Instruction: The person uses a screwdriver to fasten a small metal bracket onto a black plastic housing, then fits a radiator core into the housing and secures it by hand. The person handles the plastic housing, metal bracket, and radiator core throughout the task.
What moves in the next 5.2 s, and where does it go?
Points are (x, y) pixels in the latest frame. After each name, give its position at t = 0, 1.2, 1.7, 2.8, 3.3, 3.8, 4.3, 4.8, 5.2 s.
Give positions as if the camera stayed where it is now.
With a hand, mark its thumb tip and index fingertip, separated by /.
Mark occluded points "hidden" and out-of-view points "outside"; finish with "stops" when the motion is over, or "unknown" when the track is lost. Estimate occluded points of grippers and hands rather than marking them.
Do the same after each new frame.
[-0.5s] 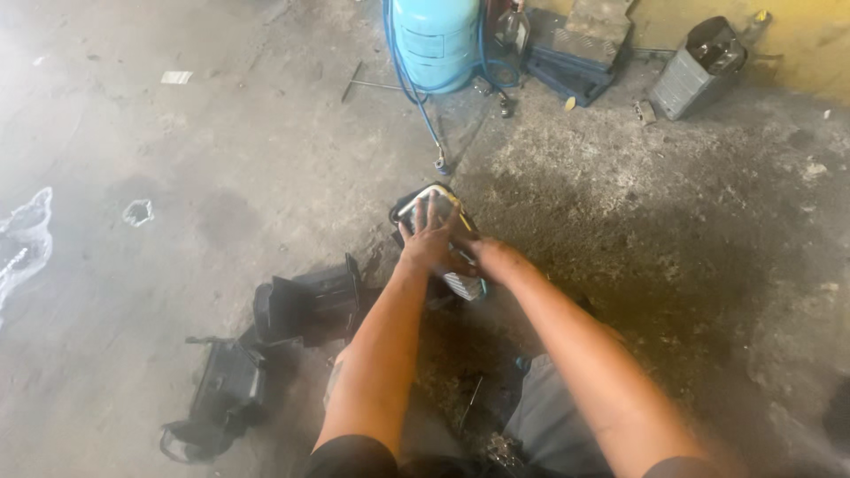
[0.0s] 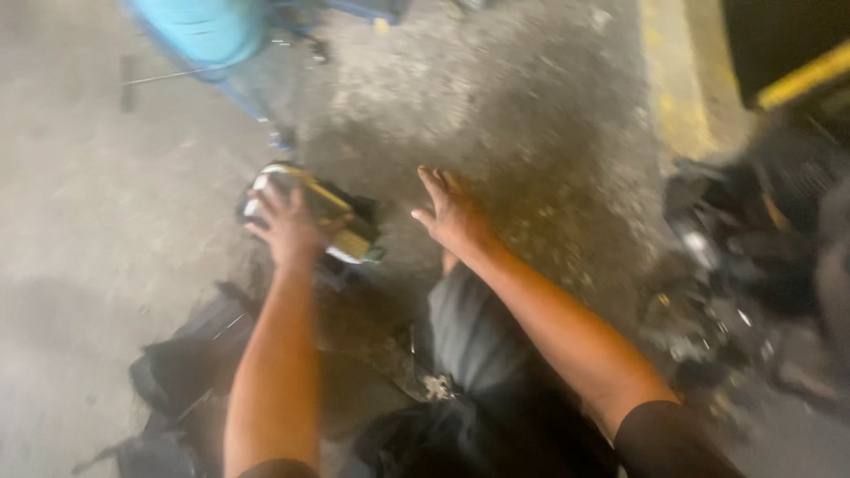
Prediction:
radiator core in black plastic housing: (316, 219) (327, 187) (321, 193) (336, 217) (335, 168) (375, 110) (374, 115) (366, 138) (368, 212)
metal thermostat switch with green-sleeved probe wire: hidden hidden hidden (768, 294) (727, 235) (694, 220) (538, 125) (536, 109) (511, 105)
left hand: (351, 225)/(294, 182) (359, 189)/(301, 143) (355, 186)/(298, 140) (367, 221)/(322, 169) (342, 234)/(323, 217) (364, 242)/(352, 234) (416, 156)/(399, 104) (384, 177)/(373, 150) (356, 246)/(360, 232)
right hand: (410, 215)/(421, 165) (760, 285)/(797, 280) outside (746, 291)/(731, 273) (710, 242)/(685, 232) (677, 223)/(653, 223) (506, 115)/(518, 114) (515, 112)/(520, 110) (503, 102)/(499, 109)

